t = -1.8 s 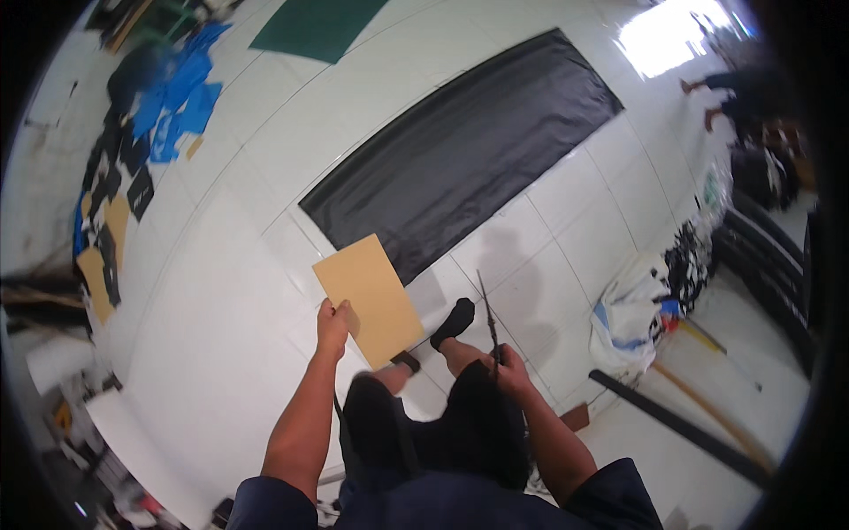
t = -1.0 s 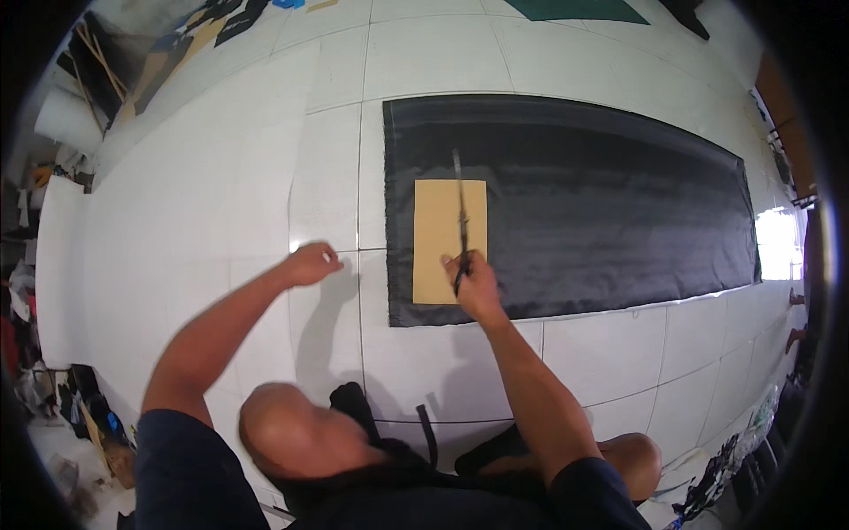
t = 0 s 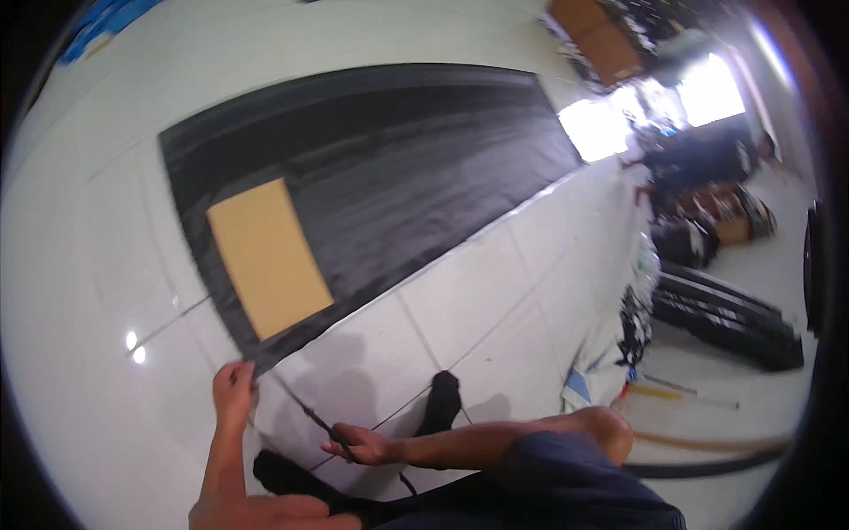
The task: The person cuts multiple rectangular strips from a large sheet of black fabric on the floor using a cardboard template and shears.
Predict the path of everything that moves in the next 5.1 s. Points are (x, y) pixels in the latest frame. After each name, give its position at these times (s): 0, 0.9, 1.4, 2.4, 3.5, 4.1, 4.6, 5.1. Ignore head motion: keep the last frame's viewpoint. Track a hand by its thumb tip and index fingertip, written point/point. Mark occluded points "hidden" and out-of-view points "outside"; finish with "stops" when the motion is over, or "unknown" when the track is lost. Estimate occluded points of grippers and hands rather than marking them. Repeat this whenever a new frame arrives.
large black-handled shears: (316, 419) (574, 230) (460, 219) (326, 403) (331, 421) (304, 405) (301, 397) (292, 378)
left hand: (249, 362)/(249, 369) (250, 351)/(249, 361) (262, 346)/(263, 358) (264, 361)/(262, 376) (269, 362)/(266, 374) (273, 361)/(274, 373) stops
right hand: (325, 436)/(335, 439) (578, 215)/(563, 230) (466, 235)/(468, 255) (330, 436)/(340, 436) (336, 452)/(347, 455) (304, 433)/(319, 439) (303, 428)/(320, 435) (289, 406)/(308, 415)

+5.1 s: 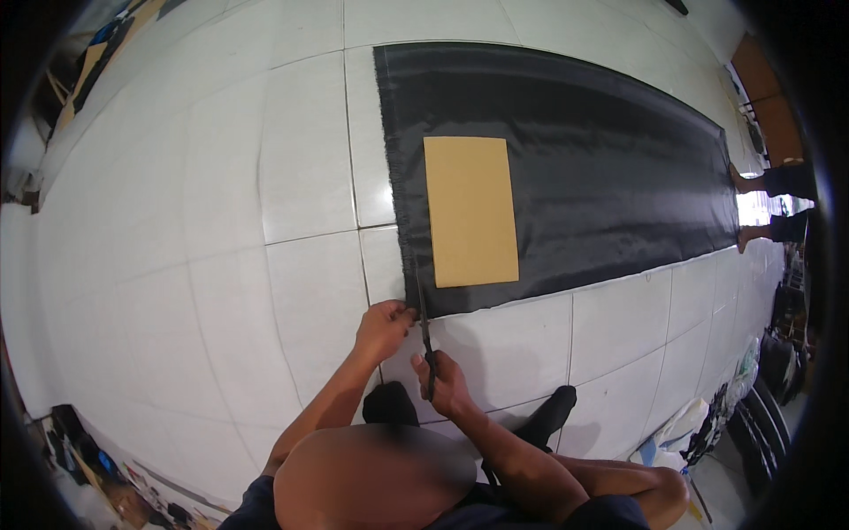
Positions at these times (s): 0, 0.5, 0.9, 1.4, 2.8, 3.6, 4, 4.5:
tan cardboard template: (472, 211) (472, 211) (472, 211) (472, 211) (472, 211) (472, 211) (466, 211) (449, 232)
large black-handled shears: (426, 331) (421, 297) (421, 278) (412, 191) (401, 229) (613, 280) (663, 296) (526, 248)
thin black fabric offcut: hidden hidden hidden hidden (383, 204) (680, 429) stops
left hand: (413, 311)/(410, 318) (412, 313)/(406, 321) (410, 312)/(409, 318) (416, 316)/(411, 321) (410, 347)/(388, 353) (409, 307)/(405, 281) (441, 294)/(444, 268) (441, 326)/(433, 296)
right hand: (413, 358)/(424, 372) (408, 317)/(416, 334) (407, 295)/(416, 322) (395, 194)/(405, 231) (423, 335)/(411, 274) (687, 460)/(697, 457) (654, 318)/(662, 310) (502, 291)/(523, 282)

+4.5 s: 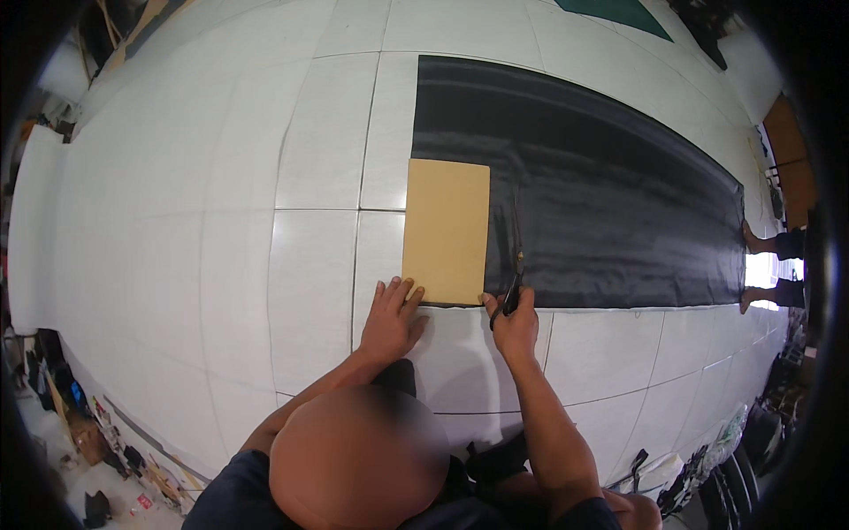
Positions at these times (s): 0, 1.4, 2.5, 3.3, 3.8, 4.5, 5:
tan cardboard template: (446, 231) (444, 231) (441, 228) (438, 228) (436, 228) (428, 231) (425, 232)
large black-handled shears: (517, 260) (473, 371) (473, 358) (475, 337) (477, 326) (486, 321) (477, 309)
left hand: (423, 319)/(420, 289) (452, 309)/(459, 287) (465, 312)/(468, 308) (463, 313)/(468, 307) (464, 314)/(469, 308) (465, 331)/(477, 307) (465, 335)/(474, 308)
right hand: (486, 296)/(510, 293) (464, 394)/(460, 408) (458, 384)/(461, 399) (459, 362)/(467, 380) (461, 350)/(468, 372) (475, 338)/(476, 364) (462, 331)/(461, 349)

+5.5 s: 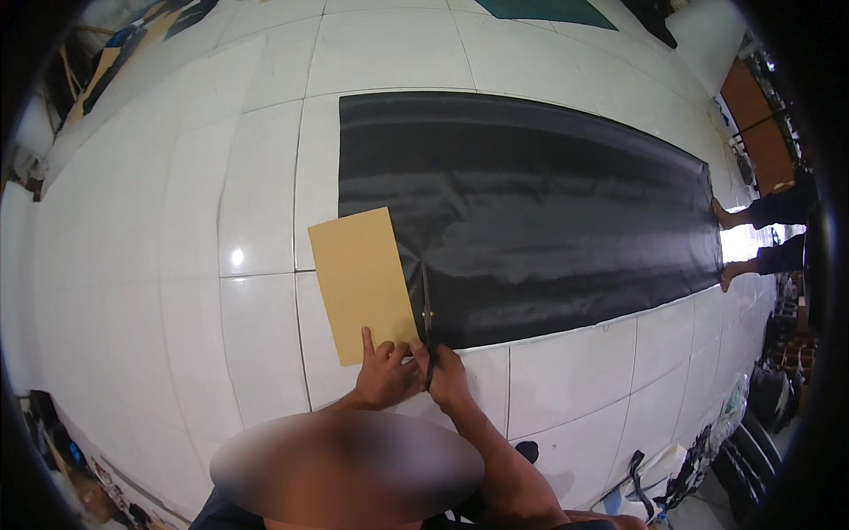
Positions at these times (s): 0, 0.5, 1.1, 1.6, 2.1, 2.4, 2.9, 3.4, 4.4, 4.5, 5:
tan cardboard template: (362, 284) (364, 285) (365, 291) (366, 293) (362, 284) (337, 280) (301, 277) (458, 270) (453, 276) stops
large black-handled shears: (428, 322) (424, 261) (414, 166) (412, 121) (556, 247) (598, 292) (554, 301) (574, 316) (516, 403) (515, 402) (510, 395)
left hand: (420, 379)/(418, 358) (429, 383)/(431, 353) (429, 387)/(431, 355) (431, 388)/(434, 358) (352, 332)/(311, 298) (330, 328)/(282, 296) (262, 308)/(263, 296) (426, 304)/(423, 297) (473, 352)/(475, 327) stops
right hand: (415, 341)/(418, 361) (411, 273)/(420, 300) (400, 166)/(407, 201) (398, 117)/(405, 146) (555, 275)/(573, 296) (591, 320)/(597, 338) (543, 335)/(545, 345) (558, 342)/(555, 357) (519, 429)/(515, 442) (518, 427)/(512, 441) (508, 419)/(503, 429)

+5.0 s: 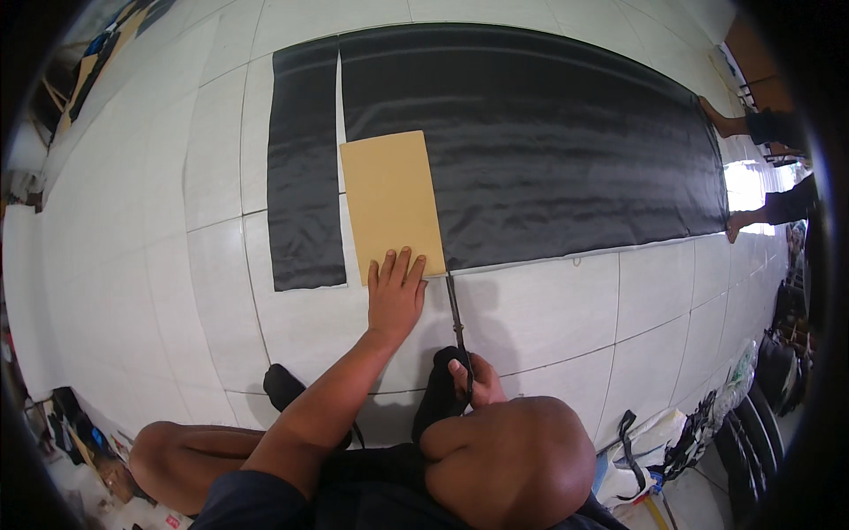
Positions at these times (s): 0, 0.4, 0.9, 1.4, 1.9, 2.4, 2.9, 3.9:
tan cardboard template: (393, 205) (392, 204) (376, 219) (373, 220) (371, 219) (367, 223) (366, 225) (365, 231)
large black-handled shears: (459, 331) (454, 328) (456, 329) (453, 323) (454, 319) (452, 308) (450, 289) (445, 252)
left hand: (424, 284)/(422, 258) (424, 283)/(420, 259) (406, 297)/(398, 272) (434, 278)/(436, 268) (435, 278)/(436, 271) (434, 279)/(435, 272) stops
right hand: (453, 358)/(455, 370) (443, 354)/(447, 367) (447, 355)/(454, 367) (442, 349)/(447, 363) (442, 344)/(450, 362) (440, 330)/(452, 350) (437, 311)/(450, 332) (433, 272)/(442, 292)

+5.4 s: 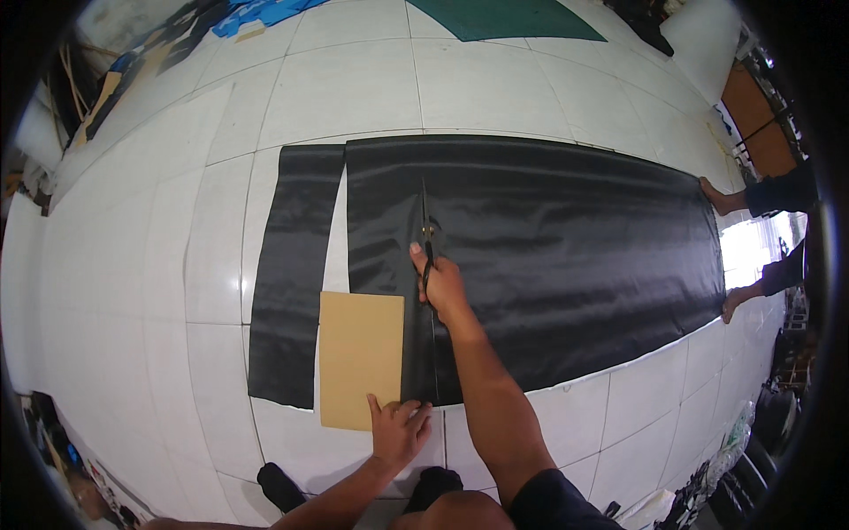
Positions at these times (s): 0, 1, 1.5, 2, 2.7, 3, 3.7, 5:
tan cardboard template: (361, 360) (366, 360) (357, 355) (407, 330) (466, 322) stops
large black-handled shears: (428, 240) (472, 205) (546, 265) (530, 346) (533, 316) (532, 319) (526, 441) (510, 434)
left hand: (425, 420)/(430, 409) (366, 383)/(328, 360) (350, 368)/(306, 343) (361, 342)/(360, 316) (415, 352)/(410, 340) (482, 416)/(490, 395) (481, 402)/(486, 389) (486, 394)/(484, 386)
right hand: (412, 245)/(421, 277) (459, 224)/(470, 249) (544, 304)/(533, 315) (511, 392)/(523, 381) (504, 355)/(519, 350) (503, 355)/(515, 350) (527, 470)/(521, 477) (499, 458)/(500, 468)

